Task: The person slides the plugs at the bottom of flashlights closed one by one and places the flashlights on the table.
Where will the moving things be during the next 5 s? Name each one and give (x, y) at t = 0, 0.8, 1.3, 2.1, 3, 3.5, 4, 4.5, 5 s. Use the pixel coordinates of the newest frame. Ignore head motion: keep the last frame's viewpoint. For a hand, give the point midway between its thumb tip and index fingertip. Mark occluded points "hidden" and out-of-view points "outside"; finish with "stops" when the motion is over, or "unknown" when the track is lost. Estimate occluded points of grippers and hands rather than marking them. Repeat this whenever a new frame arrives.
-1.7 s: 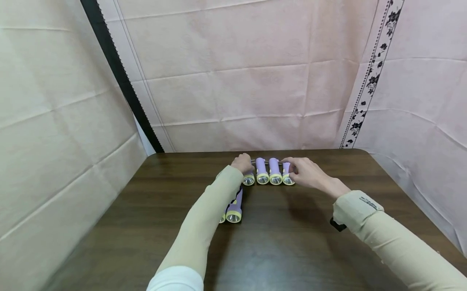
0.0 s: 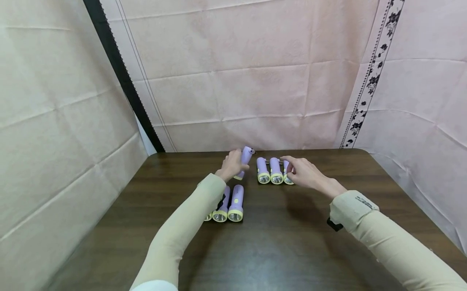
purple flashlight with yellow rim: (244, 162) (247, 162) (248, 164) (248, 162) (253, 165) (249, 169) (249, 190) (251, 203) (251, 206)
left hand: (243, 161) (248, 161) (248, 164) (248, 163) (254, 166) (250, 167) (255, 177) (258, 188) (257, 192)
right hand: (283, 166) (277, 164) (271, 163) (263, 161) (266, 161) (266, 159) (272, 162) (275, 164) (276, 165)

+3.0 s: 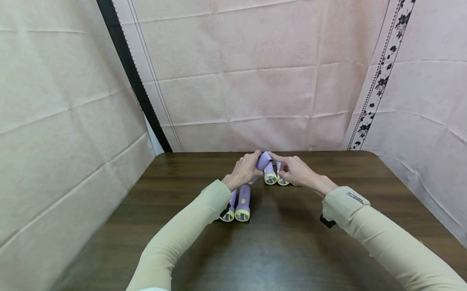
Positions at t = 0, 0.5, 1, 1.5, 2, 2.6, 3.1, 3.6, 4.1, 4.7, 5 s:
purple flashlight with yellow rim: (260, 165) (256, 169) (256, 190) (258, 203) stops
purple flashlight with yellow rim: (270, 174) (270, 174) (270, 174) (270, 174) (270, 174) (270, 174) (270, 174) (271, 173) (263, 162) (256, 161) (259, 163)
left hand: (261, 166) (257, 167) (262, 177) (264, 188) (263, 192) (266, 186) (269, 166) (270, 165) (263, 159) stops
right hand: (273, 162) (273, 160) (279, 162) (282, 165) (283, 166) (285, 166) (290, 166) (295, 165) (293, 165) stops

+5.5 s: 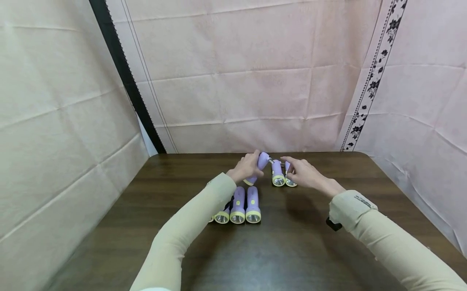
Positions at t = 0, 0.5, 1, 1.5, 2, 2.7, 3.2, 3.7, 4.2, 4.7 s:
purple flashlight with yellow rim: (258, 167) (260, 167) (261, 168) (263, 169) (264, 168) (266, 167) (266, 168) (262, 174) (268, 196) (269, 205)
left hand: (260, 166) (262, 166) (263, 168) (265, 168) (267, 168) (269, 167) (269, 167) (266, 166) (271, 181) (272, 191)

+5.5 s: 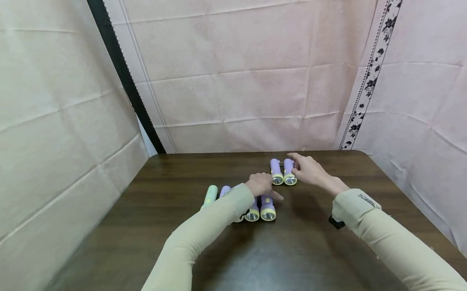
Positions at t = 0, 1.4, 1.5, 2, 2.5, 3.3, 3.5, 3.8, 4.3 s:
purple flashlight with yellow rim: (277, 171) (272, 168) (271, 166) (267, 160) (266, 164) (268, 164) (268, 164) stops
left hand: (274, 191) (270, 161) (270, 160) (267, 160) (266, 163) (267, 165) (268, 165) (269, 165) (271, 167)

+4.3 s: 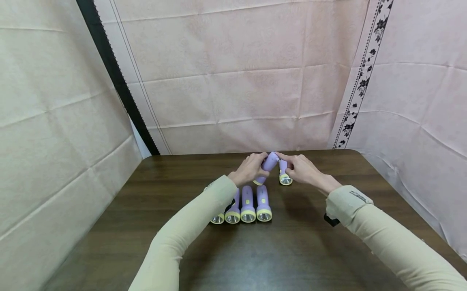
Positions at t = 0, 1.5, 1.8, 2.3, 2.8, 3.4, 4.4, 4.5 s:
purple flashlight with yellow rim: (267, 167) (279, 203) stops
purple flashlight with yellow rim: (285, 173) (285, 173) (285, 173) (285, 173) (285, 173) (286, 170) (277, 162) (278, 162)
left hand: (267, 167) (281, 193) (283, 198) (285, 187) (288, 168) (285, 167) (277, 163) (277, 163)
right hand: (280, 161) (286, 157) (287, 157) (292, 157) (300, 158) (303, 160) (298, 157) (297, 157)

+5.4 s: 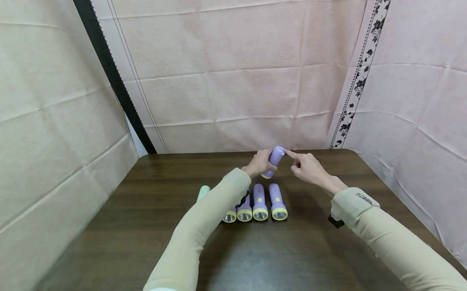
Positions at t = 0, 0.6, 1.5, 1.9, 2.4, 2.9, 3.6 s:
purple flashlight with yellow rim: (274, 162) (276, 162) (277, 163) (279, 168) (287, 184) (294, 200) (295, 205)
left hand: (274, 162) (276, 162) (278, 163) (280, 162) (288, 177) (294, 191) (296, 195)

